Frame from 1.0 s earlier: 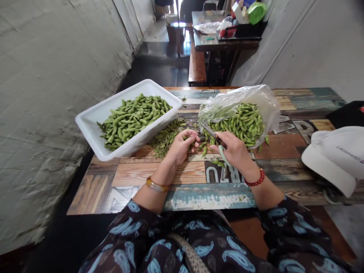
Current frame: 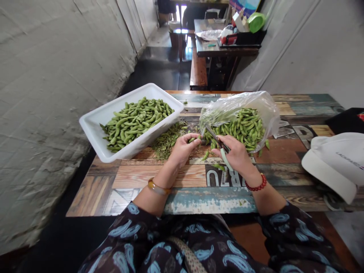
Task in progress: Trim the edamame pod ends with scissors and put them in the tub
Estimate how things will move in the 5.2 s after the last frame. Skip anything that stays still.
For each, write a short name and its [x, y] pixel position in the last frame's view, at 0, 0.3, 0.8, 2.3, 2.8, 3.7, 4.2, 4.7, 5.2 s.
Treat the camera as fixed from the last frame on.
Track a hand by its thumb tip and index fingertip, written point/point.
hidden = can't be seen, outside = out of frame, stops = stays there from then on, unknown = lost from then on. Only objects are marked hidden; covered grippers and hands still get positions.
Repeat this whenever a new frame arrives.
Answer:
scissors with pale green handles: [220, 144] [215, 146] [214, 148] [212, 148] [214, 145] [212, 147] [213, 149] [220, 143] [218, 144]
left hand: [203, 140]/[201, 138] [204, 140]/[202, 141] [207, 144]/[206, 143] [197, 136]/[195, 138] [197, 137]/[192, 137] [204, 143]/[205, 142] [205, 141]/[204, 145] [200, 138]/[197, 141] [209, 158]/[207, 159]
right hand: [213, 150]/[214, 138] [210, 155]/[209, 140] [209, 158]/[208, 142] [208, 152]/[207, 141] [208, 153]/[209, 138] [206, 156]/[206, 142] [207, 156]/[205, 143] [213, 148]/[215, 135] [213, 148]/[213, 136]

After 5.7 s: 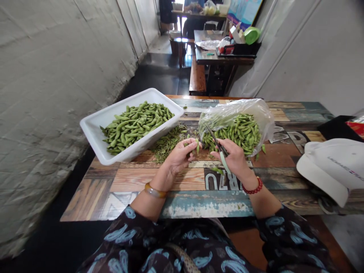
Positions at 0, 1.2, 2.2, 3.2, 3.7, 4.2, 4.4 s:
scissors with pale green handles: [219, 147] [212, 152] [214, 149] [212, 152] [215, 150] [219, 147] [226, 144]
handful of green edamame pods: [195, 146] [193, 147] [190, 148] [197, 155] [193, 152] [175, 145] [143, 117]
left hand: [200, 144]/[197, 147] [207, 151]/[205, 149] [195, 137]/[191, 142] [204, 144]/[202, 148] [198, 142]/[198, 147] [182, 134]/[180, 138] [151, 109]/[150, 113]
right hand: [212, 152]/[213, 141] [207, 160]/[206, 146] [208, 157]/[209, 144] [207, 158]/[205, 145] [209, 156]/[210, 143] [216, 152]/[215, 139] [220, 149]/[221, 136]

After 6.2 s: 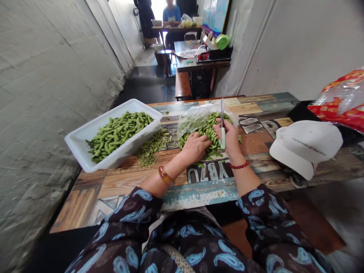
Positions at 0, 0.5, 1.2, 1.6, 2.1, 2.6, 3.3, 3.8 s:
scissors with pale green handles: [220, 127] [218, 128] [207, 131] [214, 131] [210, 132] [201, 142] [182, 141] [183, 150]
handful of green edamame pods: hidden [201, 164] [201, 164] [200, 161] [205, 159] [164, 150] [140, 150] [135, 145]
left hand: [203, 148]/[209, 146] [189, 159]/[189, 143] [195, 149]/[196, 138] [199, 168]/[200, 169] [208, 164]/[208, 162] [181, 147]/[178, 148] [169, 144]/[169, 147] [169, 145]/[172, 148]

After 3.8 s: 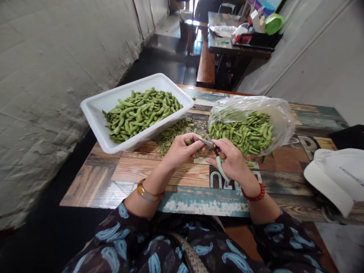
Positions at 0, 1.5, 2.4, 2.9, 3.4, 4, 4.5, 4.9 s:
handful of green edamame pods: [191, 142] [199, 142] [204, 138] [197, 140] [199, 143] [199, 144] [199, 145] [205, 144]
left hand: [207, 142]/[205, 145] [201, 140]/[201, 138] [202, 139]/[200, 135] [205, 141]/[202, 140] [207, 145]/[208, 142] [205, 146]/[208, 146] [205, 146]/[207, 147] [204, 140]/[203, 143]

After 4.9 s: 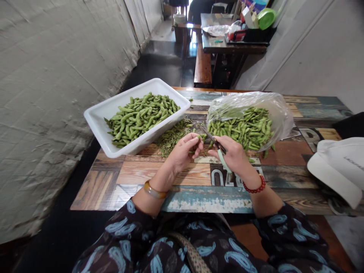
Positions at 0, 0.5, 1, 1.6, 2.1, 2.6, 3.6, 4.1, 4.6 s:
scissors with pale green handles: [218, 146] [218, 147] [219, 145] [206, 151] [225, 142] [221, 146] [212, 146] [212, 147] [219, 144]
handful of green edamame pods: [197, 142] [199, 145] [198, 143] [201, 144] [201, 147] [206, 146] [196, 142] [196, 144] [192, 137]
left hand: [202, 139]/[201, 142] [202, 138]/[203, 142] [199, 136]/[201, 139] [205, 141]/[209, 137] [207, 145]/[205, 142] [213, 149]/[212, 148] [207, 143]/[205, 141] [207, 144]/[208, 142] [201, 138]/[197, 138]
right hand: [210, 152]/[210, 140] [212, 151]/[210, 142] [211, 150]/[209, 139] [205, 156]/[199, 147] [214, 146]/[215, 136] [209, 151]/[210, 138] [206, 156]/[206, 139] [206, 157]/[205, 142] [208, 151]/[210, 138]

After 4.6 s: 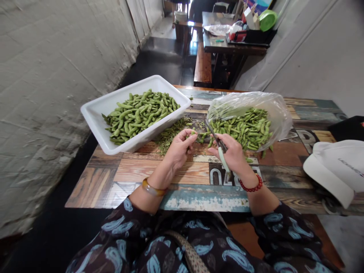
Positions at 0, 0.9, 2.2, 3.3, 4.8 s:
scissors with pale green handles: [218, 143] [213, 146] [227, 138] [214, 147] [214, 145]
handful of green edamame pods: [192, 136] [195, 141] hidden [194, 143] [193, 141]
left hand: [201, 137]/[196, 137] [206, 142]/[199, 142] [204, 138]/[203, 138] [208, 143]/[210, 143] [205, 141]/[204, 137]
right hand: [208, 150]/[210, 137] [204, 156]/[206, 140] [217, 141]/[219, 131] [206, 159]/[207, 139] [209, 155]/[207, 139]

